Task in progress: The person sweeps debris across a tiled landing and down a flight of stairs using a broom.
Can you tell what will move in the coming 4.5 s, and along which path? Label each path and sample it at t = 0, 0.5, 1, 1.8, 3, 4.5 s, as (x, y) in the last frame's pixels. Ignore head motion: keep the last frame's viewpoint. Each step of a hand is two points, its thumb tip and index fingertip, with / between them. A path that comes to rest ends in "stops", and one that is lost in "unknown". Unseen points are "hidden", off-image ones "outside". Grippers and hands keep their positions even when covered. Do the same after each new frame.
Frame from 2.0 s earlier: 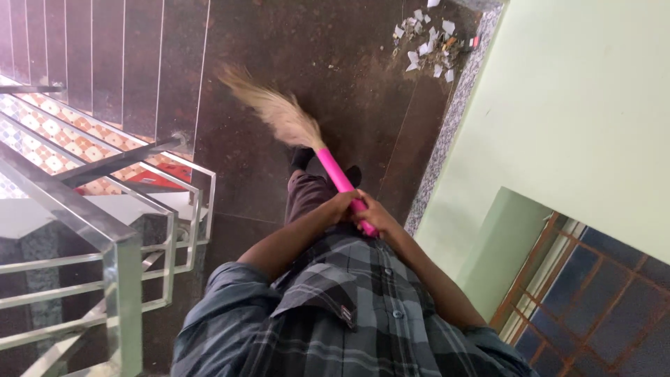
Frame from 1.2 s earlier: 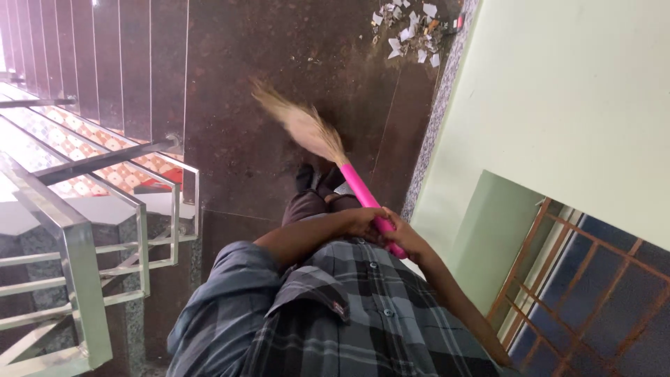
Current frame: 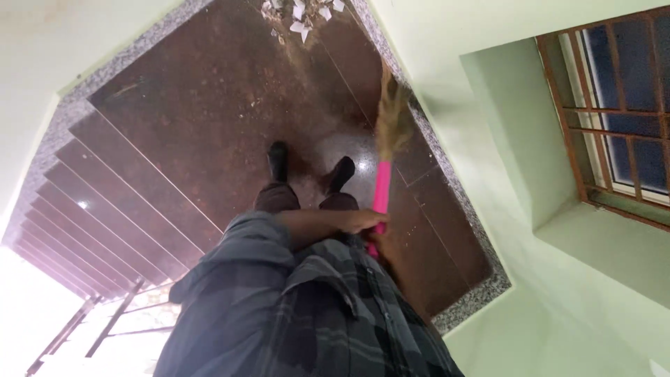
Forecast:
grass broom with pink handle: (385, 160) (298, 118) (371, 147) (317, 103) (394, 70) (427, 135)
pile of paper scraps and debris: (303, 15) (305, 3) outside outside (234, 2) (234, 2)
left hand: (389, 217)/(386, 233) (323, 187)/(325, 200) (369, 211)/(369, 221) (338, 173)/(342, 180) (402, 135)/(405, 145) (439, 199)/(441, 213)
right hand: (366, 237)/(379, 214) (313, 217)/(324, 183) (348, 226)/(362, 208) (324, 194)/(334, 162) (391, 150)/(393, 132) (425, 222)/(431, 202)

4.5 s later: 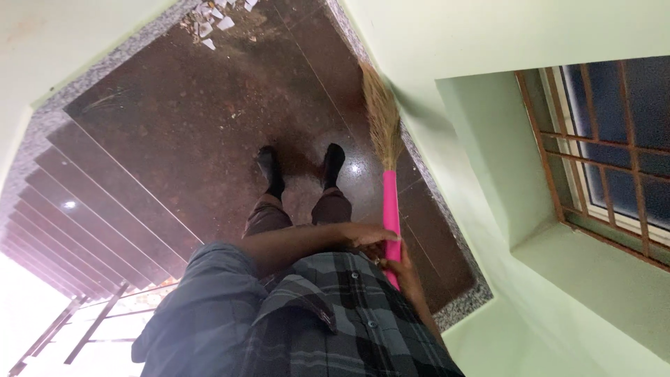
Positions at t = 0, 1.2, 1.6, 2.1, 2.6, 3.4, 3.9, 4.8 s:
grass broom with pink handle: (389, 171) (327, 128) (289, 92) (300, 95) (312, 88) (305, 72) (301, 66) (282, 68)
left hand: (397, 237)/(400, 250) (333, 184)/(337, 196) (310, 166)/(315, 172) (315, 157)/(319, 166) (324, 162)/(329, 172) (331, 144)/(333, 156) (325, 135)/(329, 147) (317, 132)/(324, 145)
right hand: (384, 258)/(393, 236) (318, 195)/(324, 185) (294, 191)/(311, 160) (303, 178)/(310, 158) (309, 172)/(323, 147) (309, 164)/(324, 133) (308, 152)/(319, 126) (301, 156)/(310, 124)

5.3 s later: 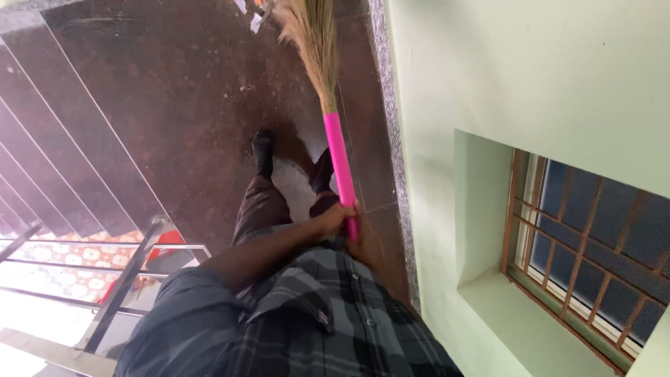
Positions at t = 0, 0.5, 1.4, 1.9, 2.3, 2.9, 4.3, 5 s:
grass broom with pink handle: (331, 112) (384, 138) (386, 143) (396, 139) (372, 145) (368, 159) (303, 323) (261, 244)
left hand: (355, 218)/(361, 213) (396, 221)/(400, 221) (397, 204)/(396, 207) (406, 210)/(406, 220) (406, 197)/(401, 206) (407, 195)/(407, 197) (356, 287)/(365, 280) (316, 235)/(323, 232)
right hand: (347, 238)/(364, 206) (376, 245)/(396, 214) (383, 226)/(394, 198) (399, 232)/(411, 204) (399, 227)/(402, 199) (398, 229)/(394, 216) (378, 330)/(348, 314) (327, 259)/(313, 252)

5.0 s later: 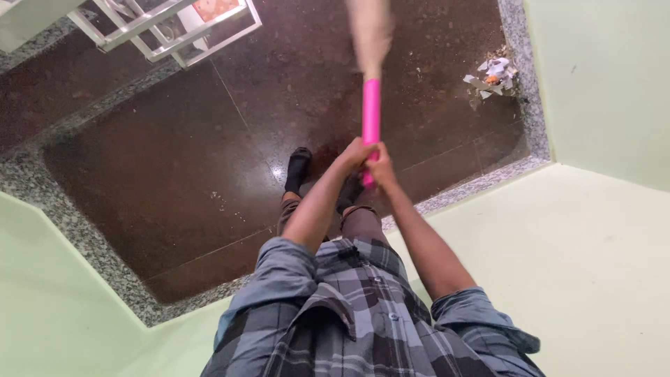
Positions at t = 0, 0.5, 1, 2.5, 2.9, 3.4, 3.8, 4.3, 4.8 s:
grass broom with pink handle: (372, 80) (412, 112) (267, 177) (319, 132) (310, 100) (345, 56) outside outside outside
left hand: (379, 144)/(377, 152) (437, 188)/(428, 196) (329, 199)/(341, 202) (340, 190)/(340, 196) (335, 170)/(337, 177) (370, 115)/(370, 131) (433, 82)/(424, 87) (392, 64)/(387, 81) (409, 72)/(405, 86)
right hand: (365, 160)/(368, 142) (418, 222)/(420, 192) (339, 244)/(319, 218) (317, 209)/(325, 190) (318, 201)/(327, 169) (351, 139)/(353, 118) (409, 93)/(437, 68) (366, 68)/(380, 47) (384, 64)/(419, 43)

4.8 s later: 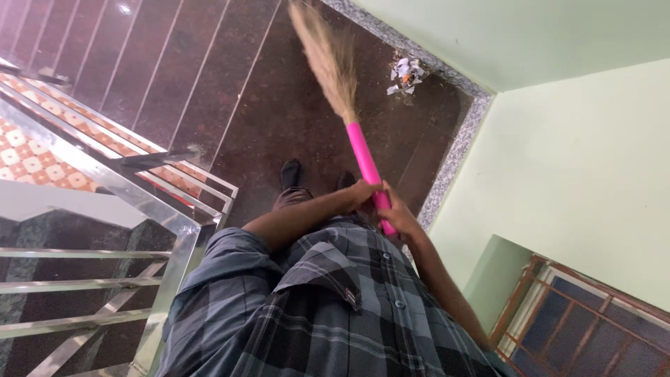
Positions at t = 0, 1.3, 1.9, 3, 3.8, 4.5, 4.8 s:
grass broom with pink handle: (352, 123) (301, 145) (302, 103) (352, 135) (420, 252) (384, 278) (403, 250)
left hand: (383, 186)/(385, 190) (347, 174)/(356, 184) (350, 159)/(353, 164) (379, 204)/(382, 209) (390, 310)/(384, 307) (353, 303)/(352, 300) (361, 283)/(358, 273)
right hand: (377, 214)/(382, 180) (343, 194)/(342, 172) (344, 186)/(346, 154) (365, 229)/(374, 201) (375, 329)/(384, 313) (352, 289)/(354, 283) (358, 289)/(367, 277)

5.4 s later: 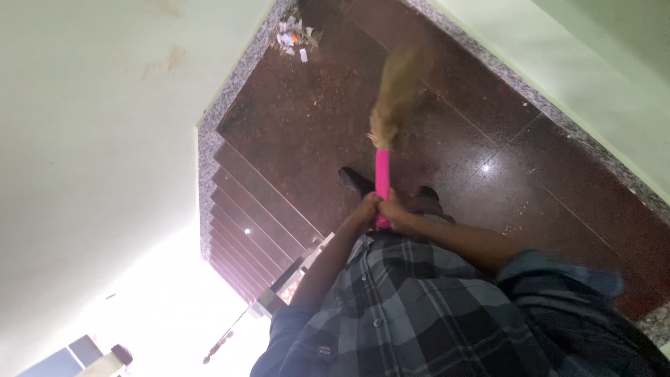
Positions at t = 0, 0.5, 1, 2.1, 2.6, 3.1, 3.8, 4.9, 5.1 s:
grass broom with pink handle: (382, 149) (340, 118) (332, 146) (297, 145) (365, 135) (566, 239) (426, 115) (357, 123) (318, 109)
pile of paper scraps and debris: (294, 37) (273, 27) (291, 35) stops
left hand: (381, 195)/(387, 192) (372, 189)/(367, 180) (350, 190)/(358, 190) (332, 167)/(339, 171) (415, 207)/(421, 207) (525, 302)/(516, 307) (423, 179)/(427, 183) (378, 172)/(383, 178) (355, 157)/(362, 162)
right hand: (372, 196)/(377, 182) (362, 193)/(364, 170) (345, 196)/(343, 180) (327, 181)/(325, 167) (408, 213)/(408, 187) (514, 301)/(525, 287) (415, 186)/(426, 167) (359, 183)/(364, 169) (338, 167)/(343, 153)

